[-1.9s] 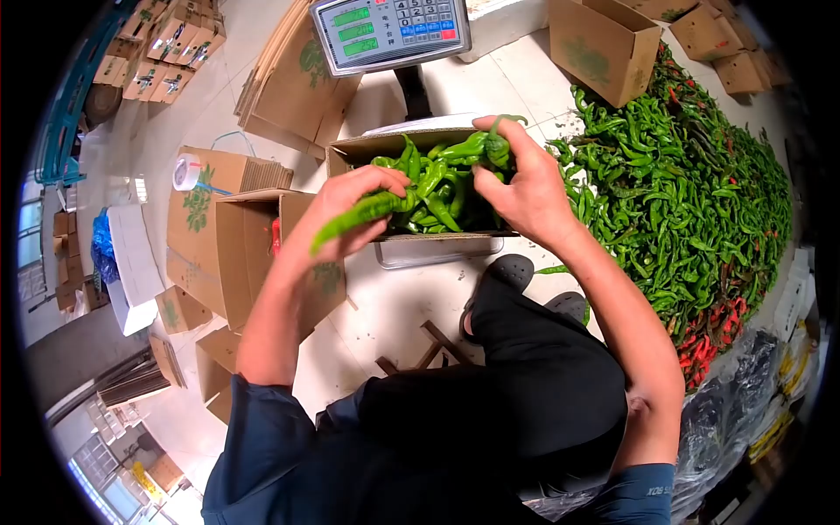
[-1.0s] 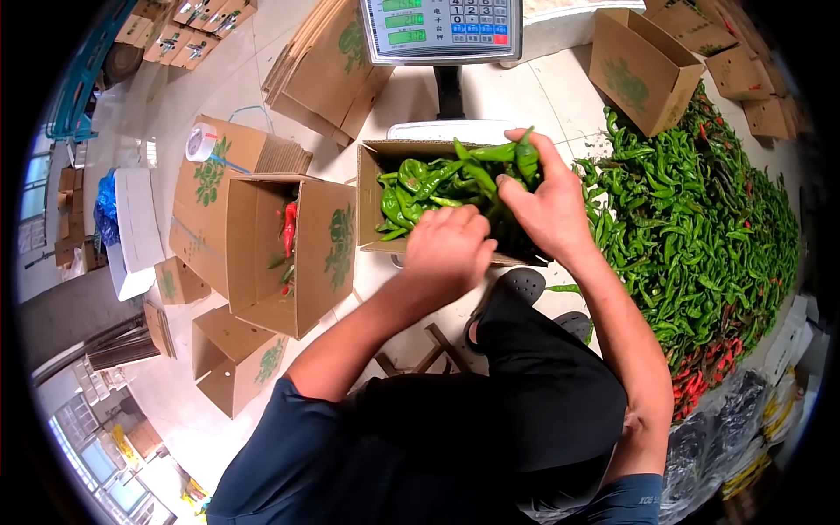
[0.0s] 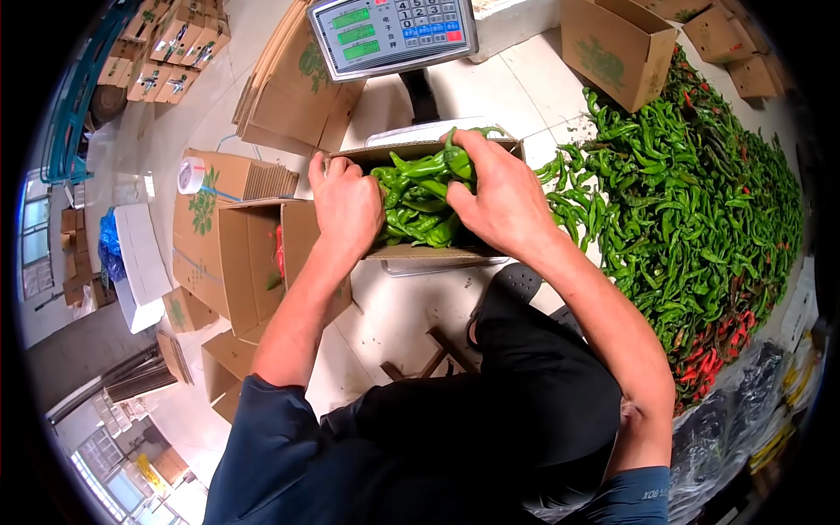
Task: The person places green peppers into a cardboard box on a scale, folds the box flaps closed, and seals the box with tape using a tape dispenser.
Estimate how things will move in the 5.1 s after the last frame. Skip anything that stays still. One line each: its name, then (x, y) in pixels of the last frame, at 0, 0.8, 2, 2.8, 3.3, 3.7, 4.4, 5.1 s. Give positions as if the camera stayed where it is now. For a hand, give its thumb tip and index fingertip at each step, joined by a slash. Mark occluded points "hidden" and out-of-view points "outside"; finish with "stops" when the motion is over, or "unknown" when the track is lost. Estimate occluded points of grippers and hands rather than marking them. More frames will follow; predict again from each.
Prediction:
handful of green peppers: (453, 163) (388, 198) hidden hidden hidden hidden hidden hidden
handful of green peppers: hidden hidden (581, 193) (581, 193) (578, 179) (579, 180) (568, 190) (590, 164)
handful of long green peppers: hidden hidden (581, 212) (581, 212) (581, 212) (581, 212) (587, 223) (591, 228)
left hand: (377, 190)/(366, 190) (270, 165)/(264, 164) (564, 308)/(573, 280) (549, 218)/(563, 171) (577, 189)/(552, 159) (571, 188)/(552, 159) (562, 202)/(550, 192) (579, 175)/(578, 162)
right hand: (460, 183)/(454, 138) (402, 223)/(365, 173) (602, 300)/(617, 279) (572, 225)/(585, 191) (568, 222)/(588, 193) (570, 219)/(575, 200) (581, 236)/(581, 231) (590, 238)/(594, 231)

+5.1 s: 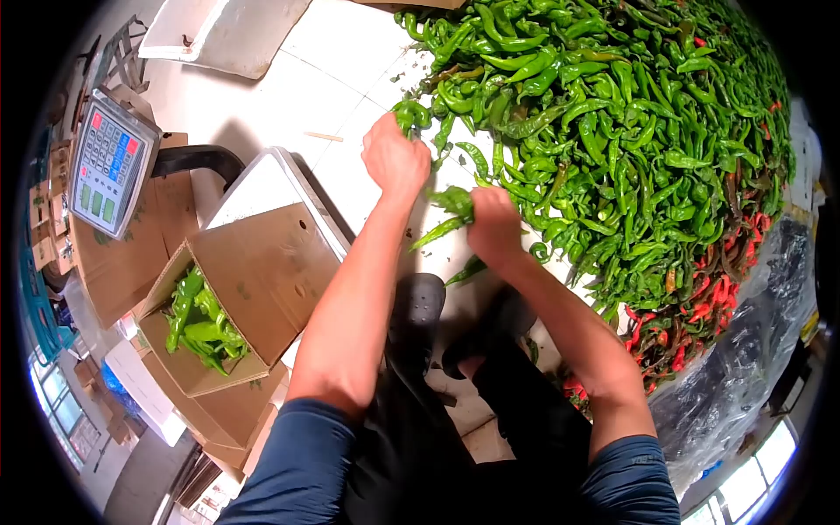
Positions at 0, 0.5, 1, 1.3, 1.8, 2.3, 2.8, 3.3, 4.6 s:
handful of green peppers: (408, 121) (420, 123) (441, 218) (73, 431) (159, 367) hidden hidden hidden hidden
handful of long green peppers: (454, 210) (530, 193) (552, 227) hidden (119, 403) (128, 416) (122, 453) stops
left hand: (409, 142)/(399, 124) (410, 122)/(406, 102) (455, 211)/(457, 200) (81, 428)/(55, 384) (157, 381)/(130, 346) (130, 347)/(134, 318) (195, 379)/(171, 363) (179, 391)/(161, 381) (202, 452)/(197, 439)
right hand: (472, 214)/(471, 203) (521, 196)/(515, 175) (528, 224)/(522, 194) outside/(178, 483) (174, 354)/(168, 331) (186, 365)/(150, 343) (231, 366)/(237, 338) (201, 358)/(193, 355) (195, 409)/(180, 393)

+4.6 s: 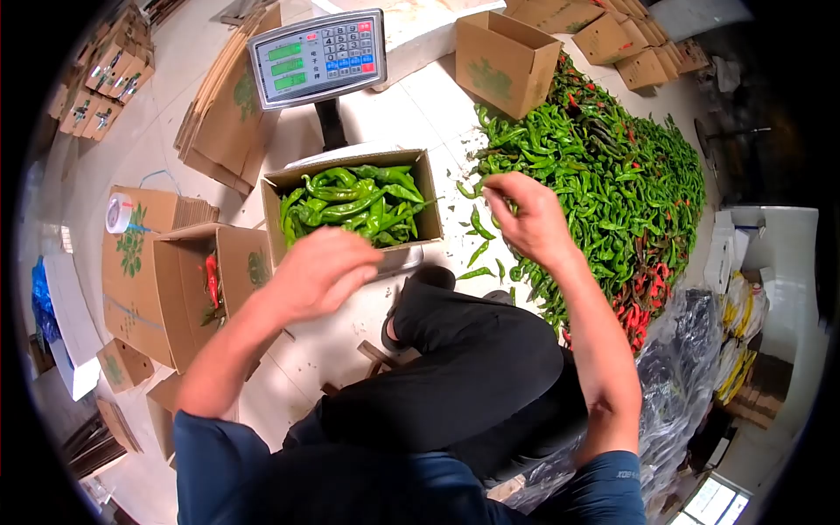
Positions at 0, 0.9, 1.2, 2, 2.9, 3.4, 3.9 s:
left hand: (367, 275)/(374, 258) (394, 378)/(395, 387) (384, 377)/(387, 382) (387, 376)/(382, 384) (328, 387)/(334, 390) (362, 377)/(364, 384) (388, 371)/(388, 381)
right hand: (490, 195)/(488, 184) (570, 246)/(572, 229) (654, 253)/(659, 234) (575, 247)/(574, 237) (576, 258)/(578, 248) (565, 247)/(568, 234) (563, 247)/(565, 233)

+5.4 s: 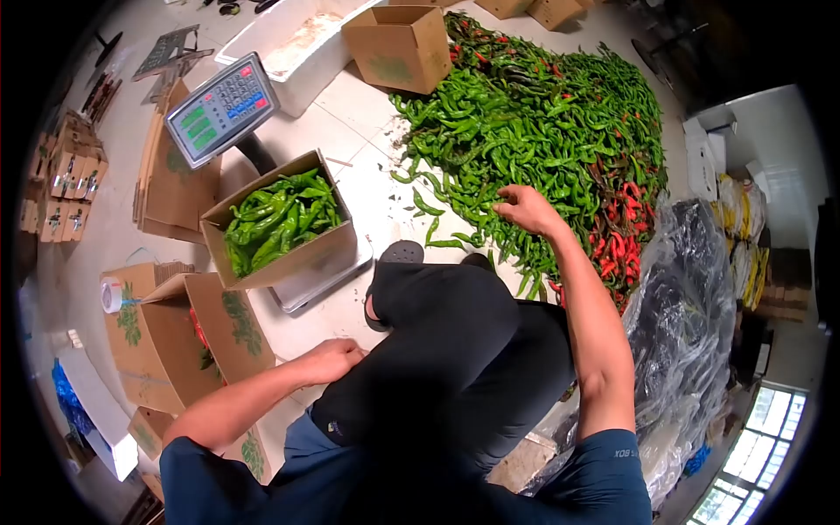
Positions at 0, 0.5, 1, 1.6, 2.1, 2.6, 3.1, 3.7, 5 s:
large handful of green peppers: hidden hidden (459, 182) (459, 182) (460, 177) (467, 177) (468, 178) (466, 169) (249, 205)
left hand: (365, 355)/(360, 358) (397, 257)/(396, 267) (433, 208)/(422, 211) (436, 196)/(422, 188) (449, 178)/(437, 178) (466, 177)/(456, 176) (472, 189)/(471, 179) (474, 193)/(476, 170) (254, 235)/(239, 204)
right hand: (494, 209)/(498, 196) (511, 232)/(511, 217) (482, 184)/(472, 166) (467, 196)/(456, 162) (466, 198)/(474, 161) (461, 193)/(481, 168) (463, 204)/(479, 176) (472, 203)/(481, 161) (306, 211)/(262, 170)

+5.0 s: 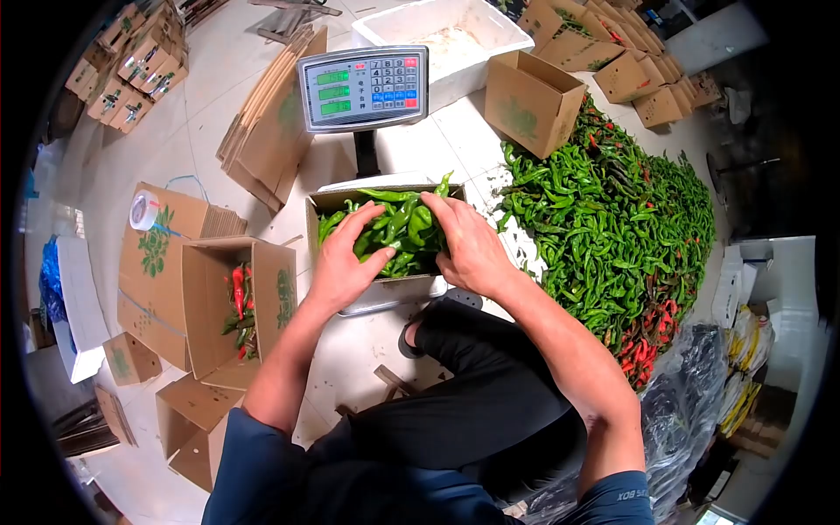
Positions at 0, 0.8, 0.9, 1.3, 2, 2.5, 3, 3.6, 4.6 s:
large handful of green peppers: (409, 226) (433, 220) (445, 213) (450, 211) (410, 218) (314, 212) (334, 232) (342, 241) (342, 241)
small green pepper: hidden hidden hidden hidden hidden (477, 204) (471, 211) (439, 216) (564, 254)
left hand: (387, 251)/(380, 210) (379, 234)/(386, 219) (365, 230)/(373, 213) (333, 222)/(332, 205) (409, 226)/(400, 187) (327, 226)/(315, 185) (346, 239)/(340, 209) (440, 244)/(428, 197) (356, 243)/(355, 219)
right hand: (448, 249)/(427, 192) (455, 241)/(453, 187) (466, 235)/(462, 182) (474, 232)/(471, 177) (434, 240)/(421, 184) (463, 214)/(461, 198) (462, 224)/(459, 204) (448, 228)/(441, 195) (563, 235)/(559, 240)

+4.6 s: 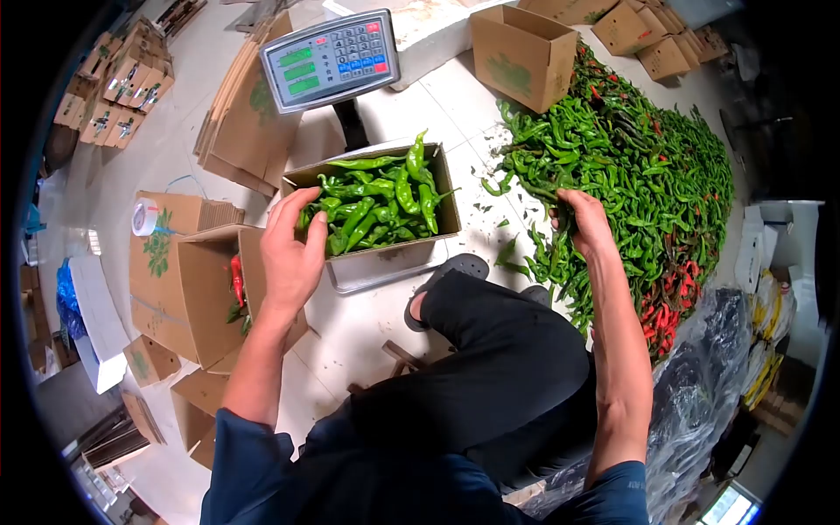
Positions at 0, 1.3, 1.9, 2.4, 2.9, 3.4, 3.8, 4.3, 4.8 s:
small green pepper: (564, 210) (575, 201) (537, 183) (433, 186) (439, 216) hidden hidden hidden hidden
left hand: (318, 216)/(315, 191) (414, 170)/(421, 166) (407, 143)/(405, 145) (260, 181)/(249, 185) (340, 176)/(338, 151) (426, 167)/(443, 154) (422, 202)/(409, 193) (423, 196)/(415, 194) (316, 171)/(307, 130)
right hand: (561, 190)/(557, 196) (556, 196)/(566, 198) (510, 171)/(515, 181) (421, 200)/(433, 175) (444, 224)/(443, 211) (448, 226)/(446, 219) (430, 236)/(428, 230) (464, 207)/(468, 198) (467, 216)/(465, 195)

